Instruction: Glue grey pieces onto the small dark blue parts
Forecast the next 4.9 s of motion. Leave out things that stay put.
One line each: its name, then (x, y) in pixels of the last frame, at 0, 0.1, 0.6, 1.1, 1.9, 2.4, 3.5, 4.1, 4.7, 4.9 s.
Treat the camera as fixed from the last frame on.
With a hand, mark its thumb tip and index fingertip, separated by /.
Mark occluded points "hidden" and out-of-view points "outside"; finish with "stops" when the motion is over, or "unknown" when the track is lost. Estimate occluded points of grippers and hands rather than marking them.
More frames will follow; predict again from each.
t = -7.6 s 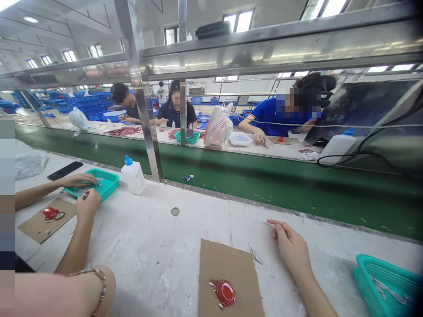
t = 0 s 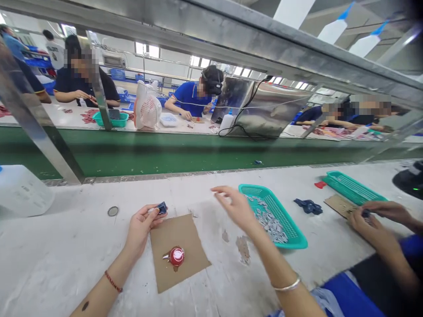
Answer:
small dark blue part: (162, 208) (163, 207) (163, 207) (165, 207) (170, 209) (173, 209) (176, 217) (167, 214) (164, 216) (170, 215)
small grey piece: hidden hidden hidden hidden (201, 226) (171, 252) (169, 218) (170, 213) (168, 215) (173, 216)
left hand: (159, 207)/(160, 205) (160, 208)/(160, 205) (162, 210)/(161, 206) (163, 210)/(162, 207) (164, 214)/(164, 209) (163, 215)/(164, 209) (170, 221)/(172, 219) (169, 215)/(170, 213) (174, 219)/(174, 211) (175, 218)/(175, 211)
right hand: (217, 194)/(211, 190) (242, 192)/(236, 191) (248, 199)/(250, 200) (256, 209)/(254, 214) (206, 227)/(203, 225) (176, 250)/(171, 261) (169, 219)/(170, 218) (169, 205)/(172, 211) (166, 209)/(163, 210) (179, 207)/(171, 207)

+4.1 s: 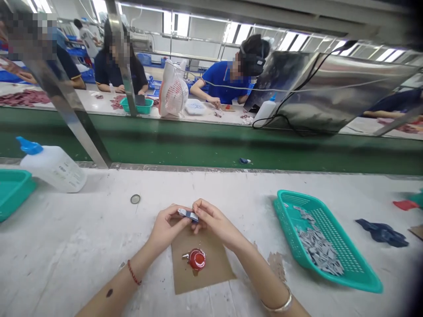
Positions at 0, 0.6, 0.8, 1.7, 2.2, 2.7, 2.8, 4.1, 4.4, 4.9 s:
small dark blue part: (189, 215) (193, 219) (211, 223) (183, 182) (173, 167) stops
small dark blue part: (245, 161) (245, 161) (245, 161) (245, 161) (231, 163) (222, 182) (217, 205) (158, 249) (159, 248) (162, 247)
small grey piece: hidden hidden hidden (299, 209) (252, 256) (249, 258) (247, 256) (195, 260) (194, 261) (180, 237)
left hand: (192, 218)/(193, 215) (198, 224)/(198, 214) (199, 223)/(199, 215) (168, 157)/(169, 156) (215, 166)/(218, 160) (195, 177)/(200, 173) (190, 192)/(193, 187) (175, 240)/(177, 233) stops
right hand: (194, 208)/(195, 214) (191, 212)/(186, 210) (206, 213)/(195, 210) (305, 217)/(291, 211) (261, 265)/(253, 268) (258, 263)/(247, 257) (256, 263)/(245, 255) (200, 260)/(195, 268) (200, 259)/(195, 268) (183, 238)/(179, 239)

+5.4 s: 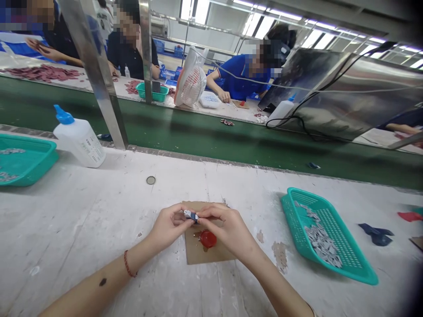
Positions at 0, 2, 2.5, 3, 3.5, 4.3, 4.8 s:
small dark blue part: (191, 216) (199, 193) (189, 160) (184, 143) (181, 141) (174, 136) (174, 136)
left hand: (194, 220)/(194, 216) (180, 189)/(178, 185) (179, 139)/(177, 139) (178, 145)/(180, 143) (182, 146)/(183, 146) (198, 174)/(202, 172) (198, 174)/(202, 171)

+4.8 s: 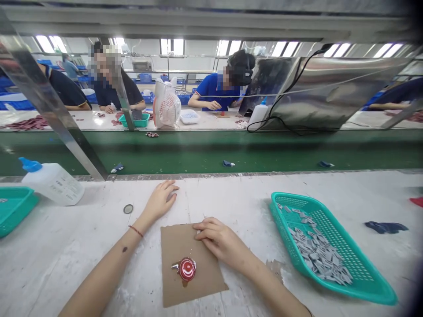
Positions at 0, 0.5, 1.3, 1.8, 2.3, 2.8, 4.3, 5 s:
small dark blue part: (228, 164) (228, 164) (228, 164) (218, 162) (180, 232) (156, 250) (163, 250) (160, 253)
small grey piece: (198, 232) (203, 233) (204, 238) (205, 241) (202, 239) (183, 268) (183, 243) (178, 250)
left hand: (174, 194)/(179, 190) (173, 195)/(179, 190) (187, 180)/(192, 177) (203, 164)/(205, 164) (168, 218)/(171, 214) (171, 242)/(171, 237) (177, 251)/(181, 243) (177, 253)/(182, 246)
right hand: (204, 237)/(195, 243) (212, 234)/(204, 241) (210, 240)/(201, 244) (211, 240)/(205, 244) (207, 240)/(200, 242) (188, 270)/(180, 275) (186, 244)/(184, 239) (179, 250)/(178, 248)

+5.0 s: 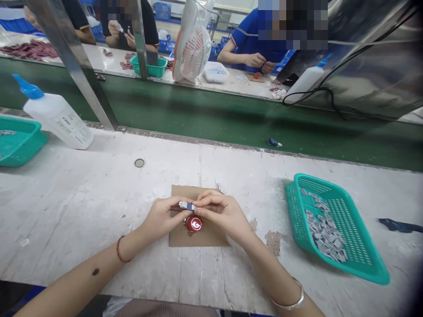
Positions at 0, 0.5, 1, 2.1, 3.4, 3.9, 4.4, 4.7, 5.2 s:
small dark blue part: (188, 206) (205, 211) (206, 181) hidden (123, 121) (123, 121) hidden hidden hidden
small dark blue part: (275, 143) (275, 143) (275, 143) (275, 143) (200, 154) (182, 192) (183, 193) (181, 194) (183, 197)
small grey piece: (193, 207) (207, 211) (206, 181) hidden hidden hidden hidden hidden hidden
small grey piece: hidden hidden hidden hidden (213, 216) (196, 224) (195, 225) (195, 226) (191, 196)
left hand: (191, 209)/(197, 205) (212, 212)/(217, 211) (207, 185)/(206, 174) (166, 121)/(167, 119) (194, 154)/(192, 152) (185, 194)/(184, 188) (187, 196)/(184, 191) (186, 195)/(182, 191) (188, 199)/(193, 194)
right hand: (196, 208)/(194, 206) (209, 200)/(197, 197) (264, 190)/(243, 183) (220, 215)/(209, 214) (217, 215)/(211, 216) (204, 225)/(195, 227) (200, 226)/(194, 231) (200, 227)/(193, 231) (195, 194)/(190, 194)

